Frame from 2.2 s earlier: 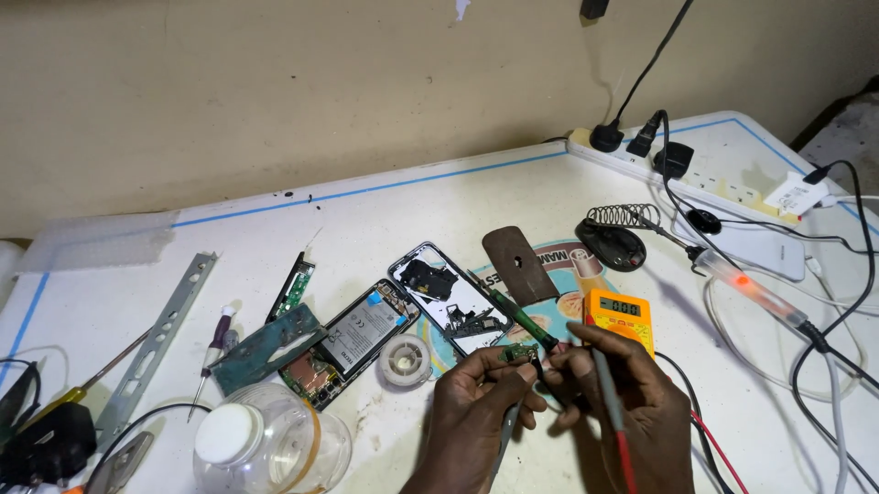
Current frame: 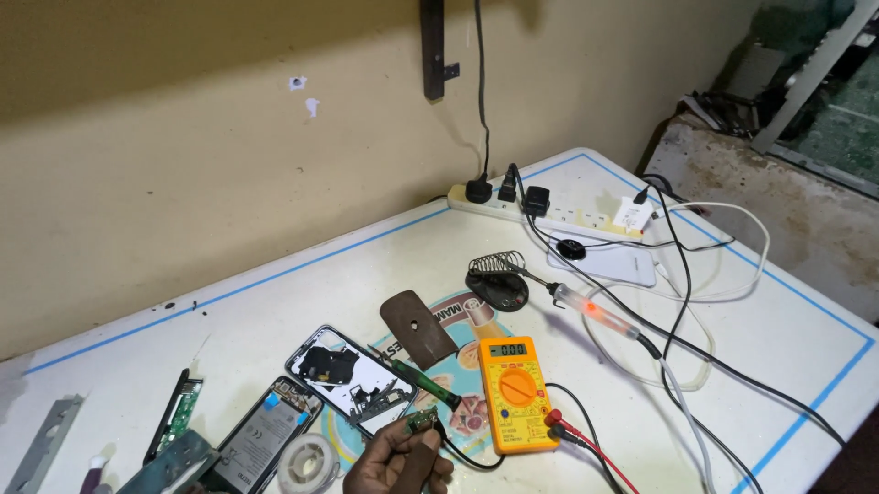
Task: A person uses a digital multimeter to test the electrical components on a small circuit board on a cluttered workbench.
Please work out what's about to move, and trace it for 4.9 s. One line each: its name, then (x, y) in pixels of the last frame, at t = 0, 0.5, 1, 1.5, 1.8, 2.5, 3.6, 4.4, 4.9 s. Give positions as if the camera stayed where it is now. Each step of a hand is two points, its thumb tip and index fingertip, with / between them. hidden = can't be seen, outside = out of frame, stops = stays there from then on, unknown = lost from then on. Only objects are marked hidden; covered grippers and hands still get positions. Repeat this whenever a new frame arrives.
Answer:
left hand: (432, 433)/(416, 422) (421, 438)/(403, 422) (427, 434)/(408, 422) (431, 425)/(428, 420) (429, 426)/(427, 417) (436, 420)/(434, 416) stops

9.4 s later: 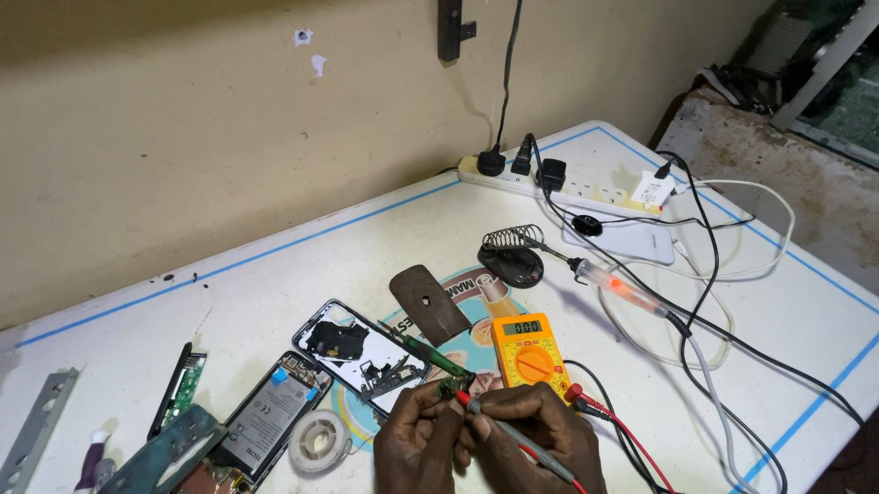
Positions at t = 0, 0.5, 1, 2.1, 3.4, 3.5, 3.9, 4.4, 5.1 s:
small green circuit board: (450, 388) (450, 388) (450, 389) (472, 351) stops
red and grey multimeter probe: (514, 434) (513, 434) (512, 436) (535, 395) stops
left hand: (461, 397)/(464, 392) (461, 397)/(463, 393) (462, 398)/(464, 391) (482, 366)/(483, 360) stops
right hand: (477, 421)/(486, 417) (477, 422)/(486, 419) (478, 423)/(485, 418) (496, 373)/(510, 375) stops

